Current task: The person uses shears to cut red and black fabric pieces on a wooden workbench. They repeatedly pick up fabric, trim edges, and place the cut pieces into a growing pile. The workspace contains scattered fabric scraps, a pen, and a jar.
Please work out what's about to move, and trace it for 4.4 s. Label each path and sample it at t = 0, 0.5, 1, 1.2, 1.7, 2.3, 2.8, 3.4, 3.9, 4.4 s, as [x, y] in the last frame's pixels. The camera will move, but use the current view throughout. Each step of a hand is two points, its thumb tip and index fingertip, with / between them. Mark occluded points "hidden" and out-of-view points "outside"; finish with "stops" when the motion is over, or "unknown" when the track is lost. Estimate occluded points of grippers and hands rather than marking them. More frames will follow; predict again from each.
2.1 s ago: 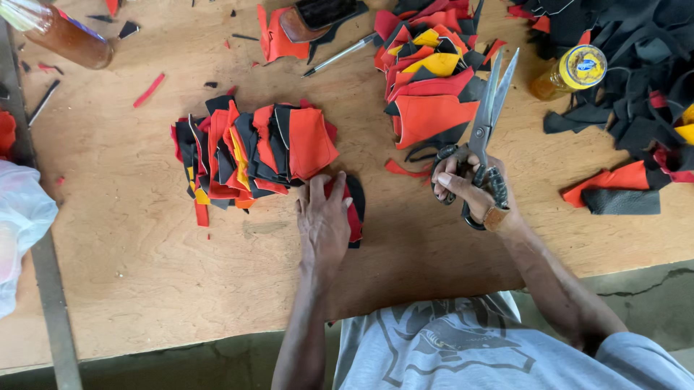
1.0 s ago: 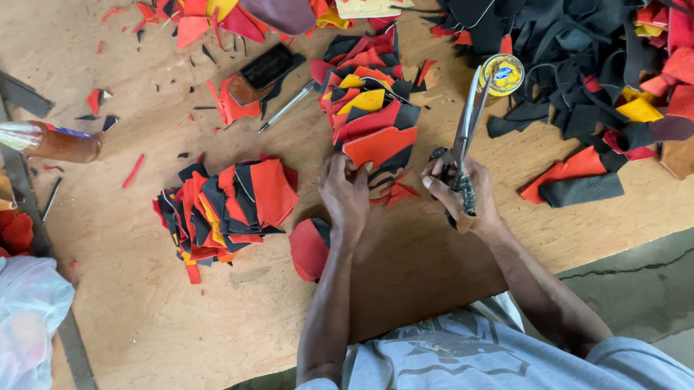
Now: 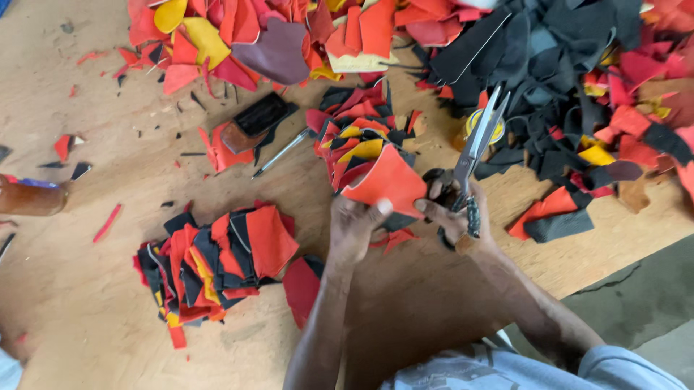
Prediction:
large metal shears: [467, 165] [437, 169] [409, 196] [401, 197] [408, 184] [407, 183] [419, 181] [505, 119] [496, 123] [422, 171]
orange-red and black fabric piece: [387, 186] [346, 176] [314, 135] [326, 137] [336, 134] [346, 141] [362, 144] [391, 179] [391, 166] [350, 125]
left hand: [386, 208]/[382, 180] [365, 188]/[357, 170] [342, 149]/[338, 134] [356, 149]/[349, 138] [366, 151]/[361, 140] [380, 158]/[373, 146] [392, 168]/[384, 151] [385, 216]/[392, 182] [361, 249]/[367, 151] [367, 139]/[360, 120]
right hand: [418, 204]/[436, 195] [413, 206]/[418, 207] [400, 229]/[405, 219] [391, 226]/[396, 213] [400, 217]/[403, 214] [402, 217]/[406, 219] [417, 212]/[419, 217] [440, 169]/[457, 158] [439, 161]/[453, 154] [404, 207]/[402, 196]

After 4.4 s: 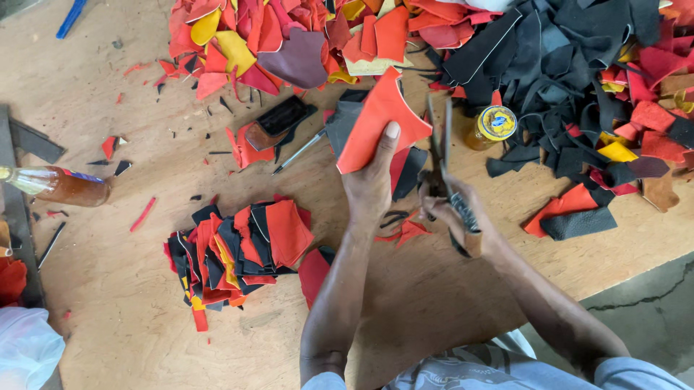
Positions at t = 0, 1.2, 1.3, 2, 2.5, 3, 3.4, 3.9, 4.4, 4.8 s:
large metal shears: [442, 168] [431, 178] [431, 175] [432, 175] [431, 173] [428, 184] [428, 185] [426, 186] [424, 176] [426, 176]
orange-red and black fabric piece: [376, 122] [378, 129] [382, 133] [381, 139] [381, 143] [376, 153] [380, 158] [378, 158] [383, 164] [384, 166]
left hand: [391, 134]/[386, 118] [399, 137]/[389, 129] [402, 140]/[391, 129] [397, 153]/[390, 137] [403, 155]/[398, 142] [387, 147]/[390, 141] [395, 153]/[396, 153] [396, 156]/[390, 152] [396, 146]/[396, 136] [399, 153]/[398, 147]
right hand: [424, 202]/[423, 191] [425, 202]/[428, 205] [422, 202]/[427, 201] [422, 204]/[427, 196] [425, 201]/[429, 201] [431, 213]/[428, 213] [419, 213]/[423, 207] [428, 216]/[426, 218] [417, 204]/[423, 197] [425, 205]/[425, 205]

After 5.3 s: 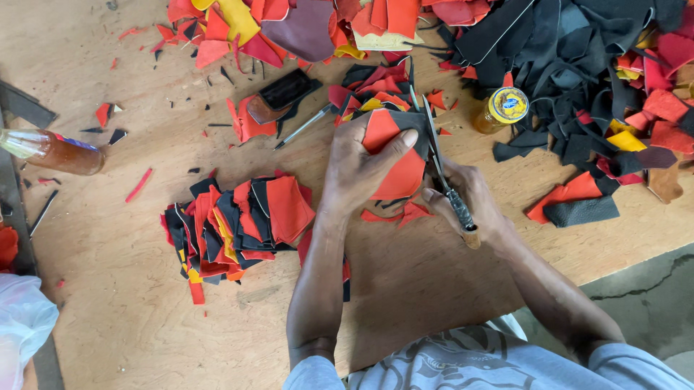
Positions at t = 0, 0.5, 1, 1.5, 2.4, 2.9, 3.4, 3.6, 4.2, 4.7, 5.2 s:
large metal shears: [436, 160] [443, 167] [479, 185] [474, 185] [408, 201] [397, 196] [364, 220] [351, 231] [358, 236] [394, 226] [426, 221]
orange-red and black fabric piece: [397, 154] [394, 165] [443, 166] [441, 152] [316, 233] [322, 232] [330, 263] [333, 264] [334, 273] [372, 251] [401, 232]
small stack of trimmed red and black pieces: [323, 260] [323, 260] [323, 260] [323, 260] [323, 260] [323, 260] [323, 260] [287, 260] [312, 262] [359, 241] [399, 225]
left hand: [412, 135]/[410, 125] [419, 150]/[414, 143] [466, 162]/[454, 147] [440, 147]/[438, 120] [313, 233]/[293, 224] [339, 255]/[311, 220] [349, 281]/[315, 248] [364, 300]/[328, 256] [350, 283]/[310, 254] [383, 261]/[369, 235] [388, 246]/[384, 225]
right hand: [430, 194]/[424, 179] [450, 204]/[451, 204] [480, 221]/[489, 224] [467, 215]/[473, 220] [393, 240]/[408, 238] [372, 237]/[386, 226] [364, 250]/[376, 241] [361, 261]/[359, 241] [363, 266]/[365, 251] [399, 253]/[399, 226] [425, 246]/[435, 229]

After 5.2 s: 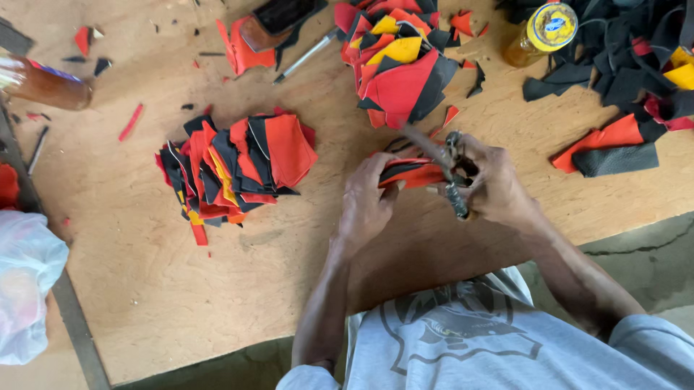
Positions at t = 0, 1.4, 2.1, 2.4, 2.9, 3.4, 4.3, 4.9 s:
large metal shears: [442, 160] [380, 151] [476, 104] [472, 31] [463, 22] [478, 43] [493, 65] [485, 73]
orange-red and black fabric piece: [412, 174] [346, 188] [368, 137] [368, 137] [368, 137] [368, 137] [368, 137] [348, 136]
crimson and black fabric piece: [410, 88] [410, 88] [410, 88] [410, 88] [410, 88] [410, 88] [440, 88] [448, 79]
small stack of trimmed red and black pieces: [411, 171] [350, 189] [368, 141] [368, 141] [368, 141] [368, 141] [368, 141] [348, 139]
clear ballpoint pen: [307, 56] [307, 56] [307, 56] [307, 56] [315, 40] [299, 33] stops
pile of red, yellow and black fabric pieces: [395, 46] [395, 46] [395, 46] [395, 46] [415, 26] [418, 36] [430, 29] [430, 29]
left hand: [397, 187]/[394, 164] [352, 175]/[327, 142] [377, 163]/[341, 127] outside outside outside [414, 81]/[401, 72] [374, 170]/[355, 126]
right hand: [438, 189]/[451, 170] [409, 165]/[404, 149] [470, 128]/[491, 119] [445, 68]/[472, 56] [424, 78]/[468, 55] [438, 99]/[487, 72] [458, 96]/[490, 83] [459, 103]/[495, 95]

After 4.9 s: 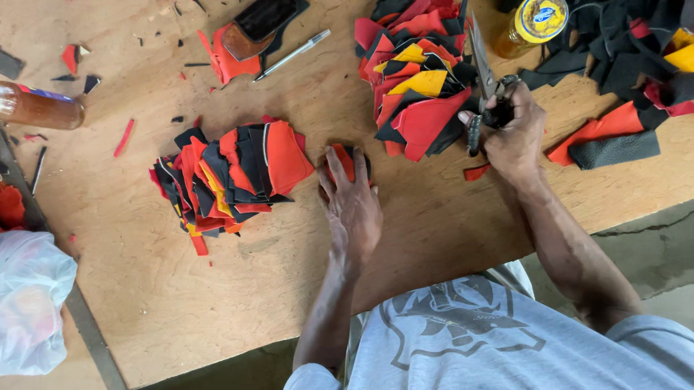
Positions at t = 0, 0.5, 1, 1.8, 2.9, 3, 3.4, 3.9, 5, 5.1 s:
large metal shears: [487, 85] [499, 67] [491, 74] [522, 76] [473, 98] [484, 93] [525, 81] [490, 81] [508, 43] [501, 48]
orange-red and black fabric piece: [345, 165] [348, 175] [350, 172] [371, 185] [348, 111] [350, 106] [340, 103] [297, 134] stops
crimson and black fabric piece: [433, 124] [433, 124] [433, 124] [433, 124] [433, 124] [433, 124] [433, 124] [442, 127] [377, 92] [358, 88]
small stack of trimmed red and black pieces: [345, 168] [348, 180] [350, 176] [368, 186] [347, 108] [349, 104] [338, 103] [297, 132] stops
black fabric piece with orange corner: hidden hidden hidden hidden hidden hidden hidden hidden [421, 133] [417, 156]
left hand: [376, 190]/[354, 147] [424, 140]/[422, 84] [354, 215]/[362, 158] [373, 195]/[353, 160] [349, 108]/[341, 71] [350, 103]/[339, 65] [369, 116]/[349, 72] [423, 124]/[413, 103] [387, 96]/[394, 84] [368, 86]/[381, 76]
right hand: [461, 117]/[499, 108] [469, 93]/[510, 89] [470, 104]/[504, 97] [499, 99]/[520, 94] [434, 142]/[445, 130] [443, 136]/[454, 126] [486, 111]/[510, 96] [484, 104]/[510, 97] [463, 76]/[483, 73] [467, 97]/[479, 103]

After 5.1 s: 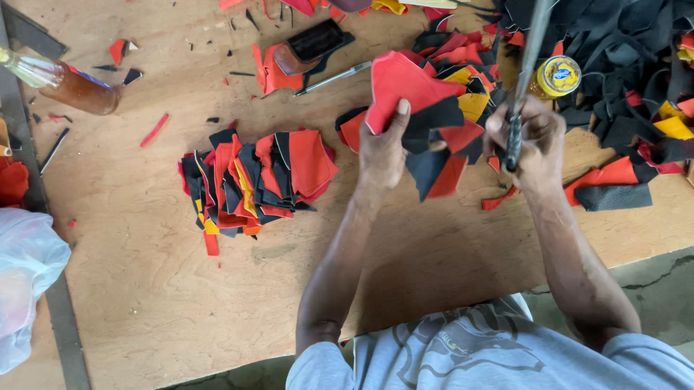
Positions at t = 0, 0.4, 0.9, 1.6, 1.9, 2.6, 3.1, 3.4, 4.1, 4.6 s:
large metal shears: [522, 87] [492, 158] [475, 166] [463, 144] [461, 144] [466, 140] [473, 136] [474, 136] [498, 131] [478, 114]
crimson and black fabric piece: [412, 97] [418, 69] [422, 65] [411, 64] [410, 63] [423, 69] [429, 70] [431, 69] [417, 76] [439, 47]
left hand: [403, 104]/[414, 99] [408, 78]/[413, 75] [408, 89]/[403, 77] [434, 87]/[428, 77] [431, 92]/[424, 79] [444, 100]/[439, 85] [448, 107]/[447, 92] [448, 103]/[443, 86] [417, 119]/[415, 102] [383, 78]/[386, 53]
right hand: [489, 124]/[498, 131] [473, 186]/[476, 186] [461, 198]/[461, 184] [446, 173]/[452, 169] [447, 175]/[457, 176] [453, 167]/[458, 170] [465, 169]/[468, 174] [461, 176]/[466, 172] [489, 161]/[509, 156] [461, 155]/[461, 161]

